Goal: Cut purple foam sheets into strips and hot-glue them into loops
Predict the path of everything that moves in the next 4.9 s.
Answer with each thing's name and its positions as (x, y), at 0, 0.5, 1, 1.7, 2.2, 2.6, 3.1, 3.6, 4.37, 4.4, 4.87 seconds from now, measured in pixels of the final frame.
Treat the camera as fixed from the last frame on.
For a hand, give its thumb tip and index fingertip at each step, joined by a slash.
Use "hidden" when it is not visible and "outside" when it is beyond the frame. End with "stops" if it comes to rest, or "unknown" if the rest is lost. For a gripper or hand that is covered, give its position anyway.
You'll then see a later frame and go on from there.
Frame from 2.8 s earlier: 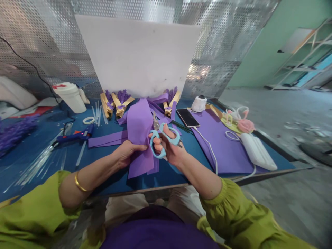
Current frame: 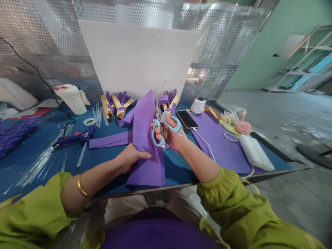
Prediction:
light blue scissors: (162, 122) (168, 113) (156, 112) (157, 111) (157, 112) (157, 111) (157, 113) (157, 112) (159, 110) stops
wide purple foam piece: (144, 138) (143, 125) (140, 131) (144, 129) (144, 129) (145, 130) (145, 130) (146, 131) (147, 134) stops
narrow purple foam strip: (162, 159) (159, 148) (158, 149) (162, 144) (163, 145) (164, 148) (165, 149) (165, 148) (166, 148) (166, 148) (164, 131)
left hand: (154, 157)/(154, 145) (130, 108)/(123, 101) (128, 85)/(124, 80) (134, 87)/(131, 86) (132, 87)/(129, 85) (139, 91)/(136, 89) (140, 93)/(137, 90) (143, 95)/(139, 92) (148, 104)/(147, 101) stops
right hand: (163, 111)/(154, 122) (176, 103)/(159, 119) (160, 109)/(151, 123) (159, 115)/(153, 122) (154, 117)/(153, 123) (156, 115)/(152, 122) (155, 116)/(152, 123) (155, 114)/(153, 123) (157, 112)/(153, 120) stops

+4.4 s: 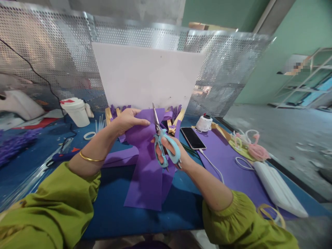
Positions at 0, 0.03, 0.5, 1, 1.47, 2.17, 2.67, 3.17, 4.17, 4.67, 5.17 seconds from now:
light blue scissors: (161, 137) (162, 136) (164, 135) (208, 132) (225, 159) (229, 164) stops
wide purple foam piece: (147, 158) (147, 158) (148, 157) (145, 149) (144, 146) (137, 135) (143, 178) (148, 178) (149, 173) stops
narrow purple foam strip: (168, 176) (168, 176) (166, 153) (166, 153) (166, 153) (179, 149) (171, 146) stops
left hand: (151, 125)/(149, 120) (151, 126)/(150, 121) (151, 125)/(150, 120) (135, 111)/(133, 109) (132, 108)/(130, 107) (113, 108)/(111, 101) (92, 175)/(103, 174) (134, 197)/(139, 185) (129, 175)/(123, 178) stops
right hand: (160, 137)/(155, 143) (160, 137)/(155, 143) (160, 135)/(157, 141) (207, 137)/(210, 140) (230, 165)/(235, 166) (163, 157)/(165, 156) (189, 180)/(178, 173) (168, 185)/(161, 184) (171, 177)/(175, 175) stops

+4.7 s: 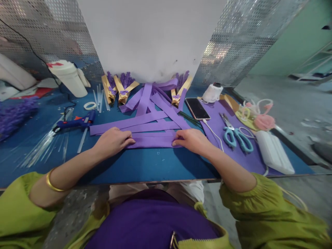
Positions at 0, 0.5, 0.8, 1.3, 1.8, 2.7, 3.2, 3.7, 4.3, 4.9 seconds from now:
wide purple foam piece: (153, 140) (153, 140) (153, 140) (153, 140) (153, 139) (157, 139) (159, 139) (160, 138) (153, 137) (153, 138)
left hand: (135, 140)/(128, 142) (134, 140)/(128, 143) (135, 141)/(128, 142) (135, 141)/(127, 142) (134, 141)/(128, 140) (159, 157)/(162, 145) (158, 162)/(167, 145) (164, 157)/(165, 146) (177, 148)/(181, 144) (177, 151)/(184, 146)
right hand: (173, 142)/(177, 142) (173, 142)/(177, 142) (172, 142)/(177, 141) (172, 142)/(177, 140) (173, 141)/(177, 134) (167, 157)/(167, 141) (178, 151)/(187, 141) (197, 142)/(195, 138) (197, 138)/(198, 139) (197, 138)/(200, 136)

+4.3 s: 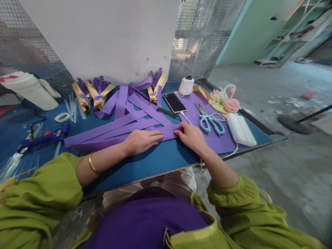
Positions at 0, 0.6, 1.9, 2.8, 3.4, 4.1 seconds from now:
left hand: (158, 143)/(162, 138) (159, 145)/(166, 139) (112, 145)/(110, 145) (127, 160)/(137, 145) (130, 171)/(115, 149) (86, 160)/(89, 154)
right hand: (176, 130)/(178, 131) (176, 130)/(179, 128) (135, 160)/(140, 136) (137, 159)/(141, 137) (138, 157)/(142, 137) (138, 156)/(142, 137)

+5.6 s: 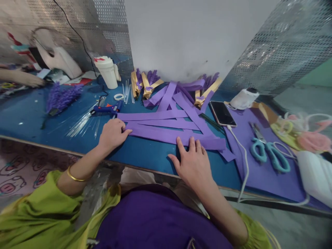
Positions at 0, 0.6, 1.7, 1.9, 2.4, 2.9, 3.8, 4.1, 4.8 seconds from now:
left hand: (131, 130)/(122, 134) (133, 139)/(143, 136) (145, 152)/(131, 132) (155, 155)/(142, 132) (166, 172)/(167, 142) (146, 158)/(142, 135) (167, 169)/(165, 141) (162, 165)/(162, 141) (162, 164)/(162, 141)
right hand: (171, 154)/(179, 138) (170, 154)/(179, 138) (171, 153)/(179, 137) (171, 153)/(179, 138) (172, 153)/(179, 138) (173, 153)/(179, 138) (172, 153)/(179, 138) (163, 155)/(171, 138) (183, 156)/(199, 145)

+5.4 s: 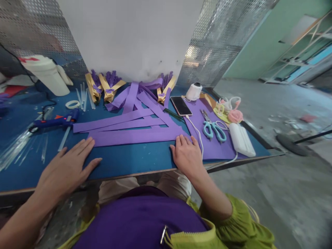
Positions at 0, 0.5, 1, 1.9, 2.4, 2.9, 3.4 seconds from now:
wide purple foam piece: (140, 136) (135, 139) (148, 105) (141, 128) (141, 128) (137, 124) (138, 125)
left hand: (99, 157)/(97, 140) (88, 135)/(94, 131) (111, 106)/(115, 108) (127, 92)/(130, 95) (143, 125)/(144, 122) (144, 125)/(144, 122) (145, 124)/(149, 124)
right hand: (173, 145)/(177, 137) (169, 138)/(167, 137) (155, 114)/(152, 116) (150, 133)/(150, 135) (154, 128)/(152, 124) (145, 134)/(150, 126) (142, 136)/(143, 139)

